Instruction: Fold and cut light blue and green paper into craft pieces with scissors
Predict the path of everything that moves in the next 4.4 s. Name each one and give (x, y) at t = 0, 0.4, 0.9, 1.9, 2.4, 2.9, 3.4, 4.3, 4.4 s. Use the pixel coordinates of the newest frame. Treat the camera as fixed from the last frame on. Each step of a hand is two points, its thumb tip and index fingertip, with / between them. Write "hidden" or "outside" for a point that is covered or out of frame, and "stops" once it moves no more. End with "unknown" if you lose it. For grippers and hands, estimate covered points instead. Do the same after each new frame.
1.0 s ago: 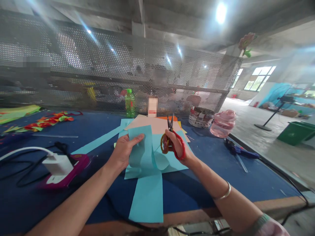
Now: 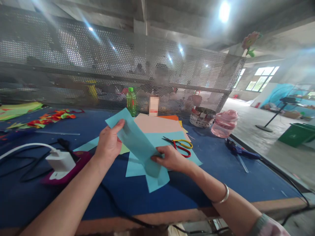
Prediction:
wide light blue paper strip: (139, 147) (149, 135) (153, 133) (149, 141) (146, 140) (148, 139) (149, 141) (151, 143) (151, 143)
left hand: (126, 121)/(124, 119) (128, 125)/(124, 124) (131, 130)/(127, 130) unknown
right hand: (152, 158)/(159, 159) (171, 137)/(172, 136) (177, 131)/(177, 128) (172, 145)/(172, 145) (174, 146)/(171, 145) (177, 147)/(176, 131) (168, 138)/(164, 127) (159, 142)/(159, 133) (156, 142)/(155, 134)

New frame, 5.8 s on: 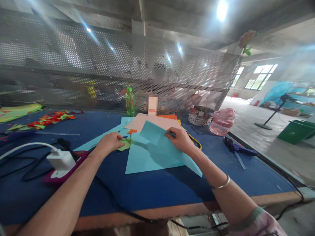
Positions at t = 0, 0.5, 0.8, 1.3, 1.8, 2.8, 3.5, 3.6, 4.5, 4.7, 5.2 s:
wide light blue paper strip: (167, 144) (167, 145) (165, 146) (167, 148) (165, 149) (170, 157) (172, 157) (172, 157) (173, 161) (173, 161) (174, 157)
small green paper piece: (125, 144) (126, 143) (138, 135) (145, 142) (144, 141) (153, 148) (154, 144) (154, 144) (152, 151) (152, 151) (153, 143)
left hand: (123, 144)/(122, 141) (122, 137)/(122, 138) (136, 129)/(134, 129) (143, 135)/(140, 135) (141, 134)/(139, 132) (153, 144)/(151, 143) (153, 146)/(150, 148) (152, 145)/(150, 148) (153, 142)/(150, 146) (153, 143)/(155, 144) (153, 141)/(157, 143)
right hand: (167, 135)/(166, 136) (167, 136)/(165, 137) (166, 137)/(165, 139) (163, 140)/(163, 143) (162, 141)/(162, 144) (159, 143)/(160, 144) (161, 140)/(162, 141) (161, 140)/(162, 141) (158, 145)/(158, 145) (158, 145)/(158, 146) (159, 142)/(156, 142)

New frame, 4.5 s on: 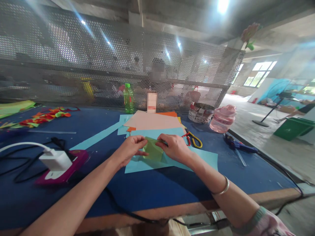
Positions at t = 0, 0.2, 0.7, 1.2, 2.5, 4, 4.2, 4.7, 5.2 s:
red and yellow scissors: (191, 137) (191, 137) (191, 137) (191, 137) (191, 137) (187, 130) (190, 124) (168, 133) (169, 134)
wide light blue paper strip: (174, 159) (174, 159) (175, 156) (186, 153) (191, 152) (151, 126) (150, 124) (154, 124) (157, 125)
small green paper piece: (153, 150) (153, 150) (154, 143) (153, 145) (151, 151) (134, 135) (133, 134) (142, 133) (145, 136)
left hand: (153, 140)/(151, 144) (154, 142)/(155, 142) (154, 140)/(157, 141) (154, 142)/(157, 143) (153, 148)/(150, 153) (137, 134)/(137, 134) (136, 132)/(136, 132) (146, 132)/(147, 134) (150, 134)/(150, 136)
right hand: (158, 143)/(159, 143) (158, 144)/(158, 144) (159, 140)/(157, 140) (160, 145)/(150, 135) (158, 142)/(158, 145) (187, 133)/(192, 128) (184, 128)/(185, 121) (154, 136)/(164, 133) (156, 138)/(167, 132)

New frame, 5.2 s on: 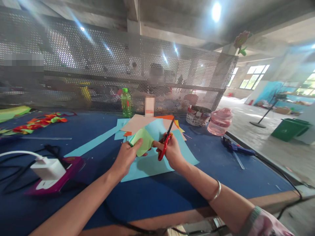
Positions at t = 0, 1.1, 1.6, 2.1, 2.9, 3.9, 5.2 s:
red and yellow scissors: (166, 138) (163, 141) (158, 145) (154, 155) (152, 154) stops
wide light blue paper strip: (154, 130) (151, 131) (144, 130) (137, 128) (145, 130) (145, 130) (147, 131)
small green paper piece: (142, 141) (137, 145) (127, 141) (121, 138) (128, 142) (128, 142) (131, 143)
left hand: (147, 139)/(147, 141) (144, 138)/(140, 135) (135, 135)/(130, 132) (129, 132)/(124, 130) (136, 135)/(131, 133) (136, 134)/(131, 131) (138, 136)/(134, 132)
right hand: (153, 142)/(164, 137) (150, 147)/(160, 140) (149, 143)/(153, 145) (146, 155)/(151, 164) (146, 158)/(155, 162) (143, 157)/(156, 162) (143, 155)/(152, 164)

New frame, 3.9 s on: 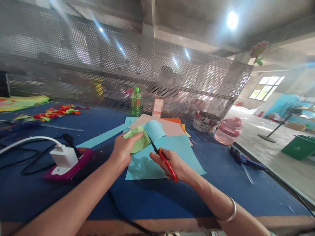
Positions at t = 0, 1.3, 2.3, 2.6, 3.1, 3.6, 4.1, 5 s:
small green paper piece: (138, 140) (140, 141) (142, 142) (143, 143) (143, 144) (142, 144) (143, 144) (145, 146)
left hand: (146, 133)/(141, 129) (148, 135)/(143, 131) (150, 136)/(146, 132) (151, 137)/(146, 133) (152, 138)/(148, 135) (151, 137)/(148, 135) (152, 138)/(149, 136) (153, 141)/(151, 139)
right hand: (152, 156)/(163, 163) (152, 154)/(158, 164) (152, 153)/(156, 163) (151, 152)/(159, 162) (153, 153)/(159, 160) (152, 153)/(160, 159) (153, 151)/(158, 159) (154, 150)/(158, 160)

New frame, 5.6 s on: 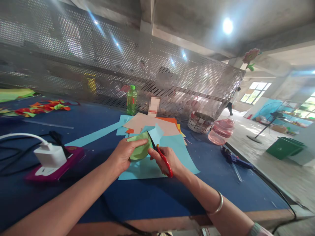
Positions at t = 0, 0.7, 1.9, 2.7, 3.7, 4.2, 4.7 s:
small green paper piece: (140, 146) (140, 147) (136, 144) (132, 140) (138, 144) (142, 148) (142, 148)
left hand: (149, 141)/(147, 139) (150, 141)/(148, 141) (147, 138)/(144, 137) (142, 137)/(140, 133) (148, 140)/(147, 138) (151, 144)/(151, 142) (152, 143)/(152, 141)
right hand: (148, 150)/(152, 160) (149, 148)/(154, 162) (148, 152)/(151, 166) (160, 143)/(156, 159) (157, 147)/(154, 158) stops

